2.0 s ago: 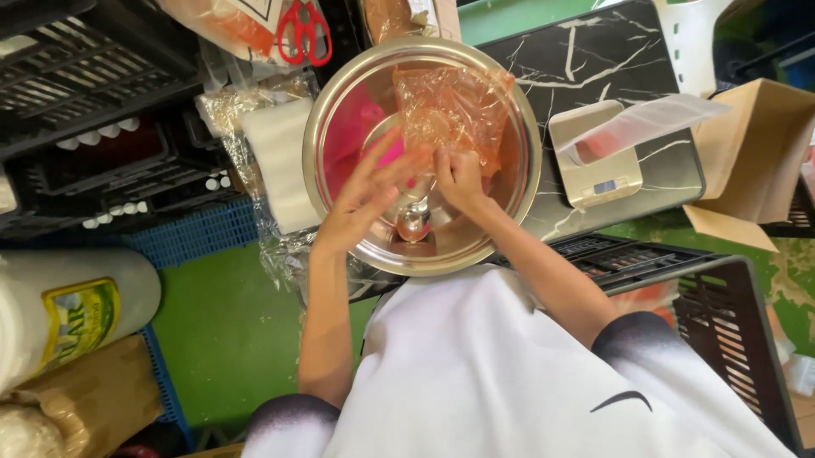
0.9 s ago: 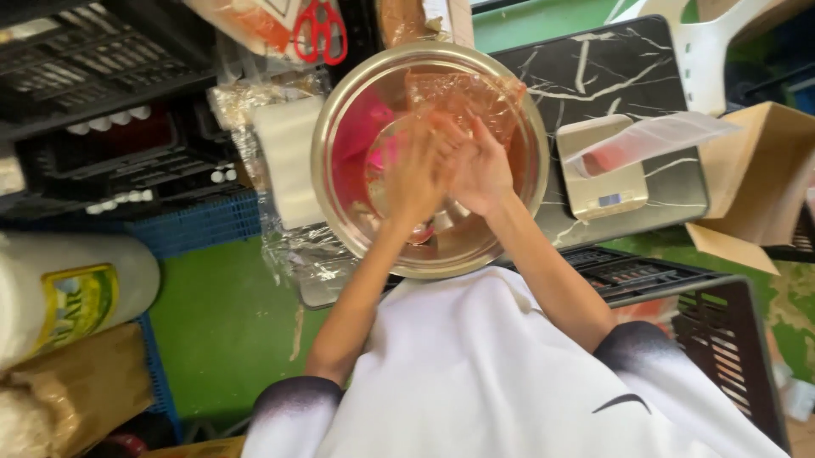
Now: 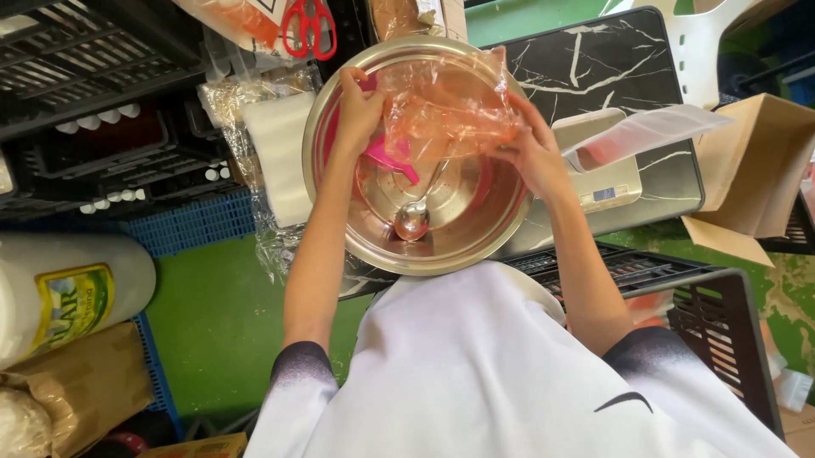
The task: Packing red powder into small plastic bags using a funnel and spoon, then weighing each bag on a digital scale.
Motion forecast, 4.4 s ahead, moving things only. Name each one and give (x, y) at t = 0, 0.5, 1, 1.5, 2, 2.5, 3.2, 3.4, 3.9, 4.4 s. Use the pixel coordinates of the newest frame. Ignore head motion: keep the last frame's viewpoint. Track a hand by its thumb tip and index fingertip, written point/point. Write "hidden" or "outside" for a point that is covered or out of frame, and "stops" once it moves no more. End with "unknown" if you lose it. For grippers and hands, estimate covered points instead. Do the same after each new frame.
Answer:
empty orange-stained plastic bag: (448, 108) (439, 113) (455, 125) (454, 120) (436, 134) (426, 152) (485, 181) (486, 175) (461, 148) (406, 190)
left hand: (380, 84)/(364, 81) (365, 114)/(379, 96) (412, 152)/(407, 119) (403, 134)/(407, 156) (393, 155)/(388, 141) (387, 176)/(384, 159) (407, 196)/(426, 195) (468, 219)/(471, 151) (454, 165)/(448, 128) (394, 176)/(413, 152)
right hand: (518, 111)/(511, 85) (486, 121)/(479, 108) (492, 111)/(492, 110) (511, 120)/(516, 130) (490, 147)/(526, 92) (474, 176)/(477, 126) (519, 180)/(517, 182) (509, 176)/(500, 174) (471, 170)/(467, 141) (422, 143)/(415, 132)

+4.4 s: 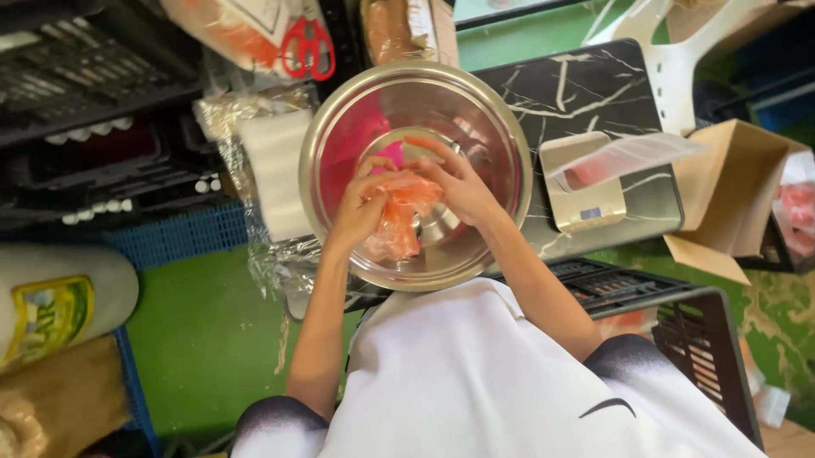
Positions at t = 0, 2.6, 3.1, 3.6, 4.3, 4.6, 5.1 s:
frosted zip pouch with a little red powder: (621, 159) (621, 159) (621, 159) (621, 159) (610, 151) (616, 143) (618, 149)
large labelled bag of red powder: (232, 25) (232, 3) outside outside stops
right hand: (416, 165)/(409, 154) outside outside (333, 35)/outside (672, 166)/(680, 143) (657, 146)/(661, 137) (663, 154)/(668, 151)

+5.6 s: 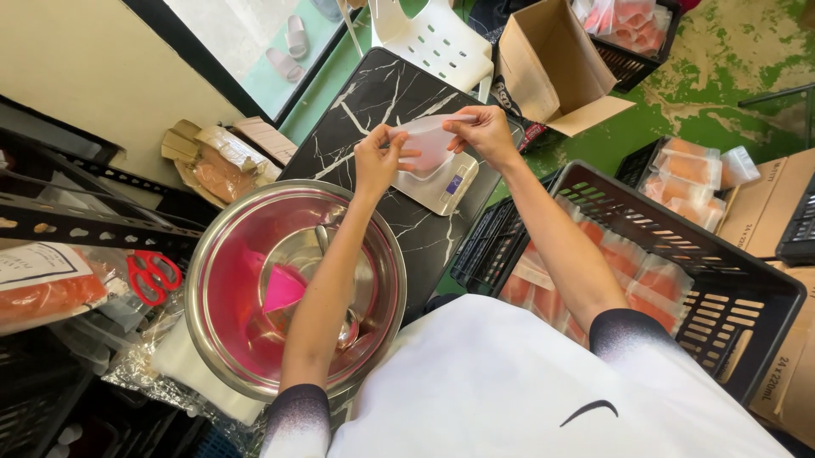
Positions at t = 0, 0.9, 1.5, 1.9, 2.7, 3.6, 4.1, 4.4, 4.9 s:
frosted zip pouch with a little red powder: (428, 142) (427, 146) (422, 150) (389, 139) (214, 306) (202, 301) (183, 308) (163, 332) outside
left hand: (402, 133)/(406, 138) (423, 146)/(417, 140) (417, 142)/(414, 139) (365, 130)/(379, 128) (183, 294)/(186, 296) (178, 308)/(185, 305) (212, 327)/(159, 308) (207, 312)/(179, 308) outside
right hand: (441, 125)/(443, 123) (438, 131)/(440, 124) (431, 133)/(434, 127) (401, 110)/(405, 106) (202, 272)/(215, 262) (193, 268)/(196, 269) (190, 258)/(197, 251) (134, 312)/(134, 300) (213, 252)/(208, 238)

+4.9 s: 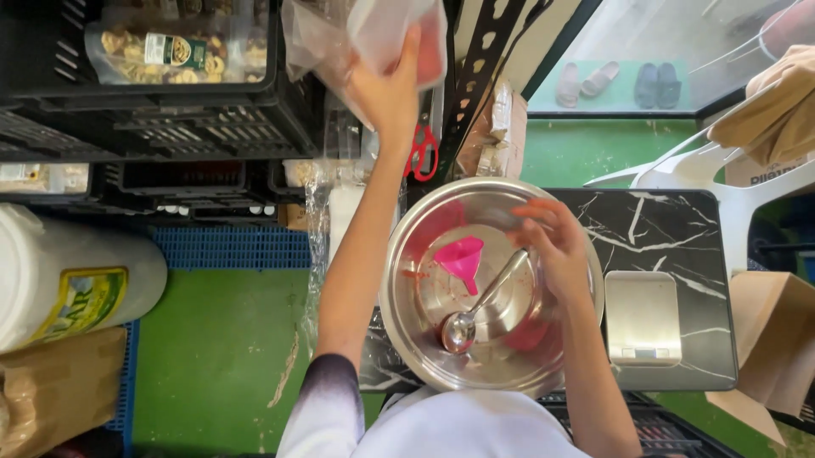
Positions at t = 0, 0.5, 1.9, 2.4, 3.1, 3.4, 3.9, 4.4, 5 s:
frosted zip pouch with a little red powder: (395, 32) (420, 6) (432, 19) stops
large labelled bag of red powder: (325, 51) (325, 51) (339, 43) (357, 97) (512, 300) (503, 360) (543, 275) (520, 189) (492, 195)
clear packet of pale yellowish sheets: hidden hidden hidden hidden (360, 83) (360, 83) (360, 83) (354, 42) (382, 51)
left hand: (415, 34)/(398, 48) outside (372, 63)/(332, 22) (329, 98)/(330, 95) (494, 340)/(470, 327) (539, 379)/(502, 344) (429, 158)/(426, 153) (357, 88)/(358, 50) (335, 59)/(357, 64)
right hand: (525, 223)/(525, 206) (609, 254)/(609, 246) (397, 89)/(402, 50) (400, 96)/(411, 38) (600, 239)/(571, 233) (595, 288)/(564, 278) (586, 257)/(574, 285) (569, 198)/(559, 224) (538, 191)/(524, 208)

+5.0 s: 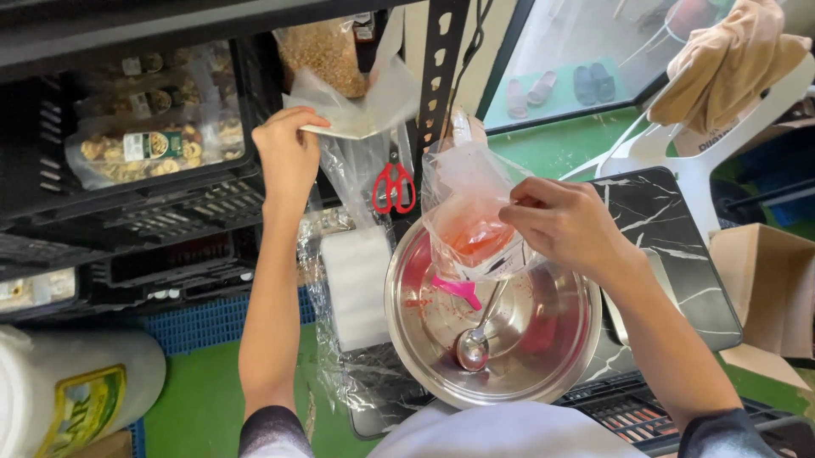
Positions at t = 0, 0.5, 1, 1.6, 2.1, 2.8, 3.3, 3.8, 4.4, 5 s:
large labelled bag of red powder: (474, 216) (481, 294) (503, 345) (555, 368) (527, 356) (542, 386) (507, 368) (510, 321) (501, 297) (512, 279)
clear packet of pale yellowish sheets: (346, 112) (489, 234) (573, 392) hidden hidden hidden hidden (505, 334) (493, 313) (512, 266)
narrow clear plastic wrapper: hidden (324, 187) (324, 187) (324, 187) (324, 187) (324, 187) (324, 187) (324, 187) (322, 169) (293, 116)
left hand: (305, 127)/(326, 128) (437, 233)/(451, 243) (537, 343)/(536, 345) (551, 318)/(544, 312) (558, 299)/(560, 295) (523, 319)/(534, 326) (515, 296)/(513, 293) (390, 262)/(412, 260) (318, 200)/(328, 208) (305, 134)/(309, 132)
right hand: (512, 203)/(504, 221) (506, 240)/(496, 240) (559, 337)/(542, 331) (588, 340)/(572, 356) (601, 297)/(584, 314) (589, 389)/(568, 373) (566, 362)/(550, 354) (583, 298)/(562, 306) (578, 276)/(562, 292) (590, 269)/(567, 286)

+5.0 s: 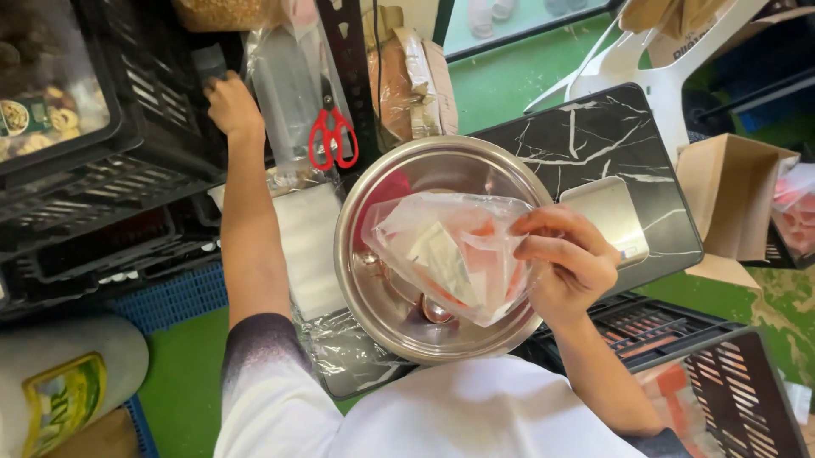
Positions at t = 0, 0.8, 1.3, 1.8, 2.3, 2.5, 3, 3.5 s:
large labelled bag of red powder: (456, 252) (414, 233) (449, 317) (510, 355) (526, 299) (461, 290) (252, 145) (215, 78)
clear packet of pale yellowish sheets: (437, 256) (396, 239) (434, 256) (473, 274) (514, 293) (451, 287) (242, 160) (203, 86)
narrow clear plastic wrapper: (210, 64) (239, 181) (401, 271) hidden hidden hidden hidden hidden
left hand: (229, 85)/(235, 83) (287, 168)/(261, 157) (448, 235)/(461, 240) (484, 278)/(491, 281) (506, 372)/(493, 318) (440, 341)/(345, 250) (324, 195)/(183, 151) (277, 124)/(208, 118)
right hand: (541, 235)/(518, 254) (477, 213)/(462, 233) (486, 315)/(477, 315) (572, 331)/(547, 322) (589, 268)/(570, 280) (518, 247)/(499, 263) (308, 97)/(295, 110) (249, 4)/outside

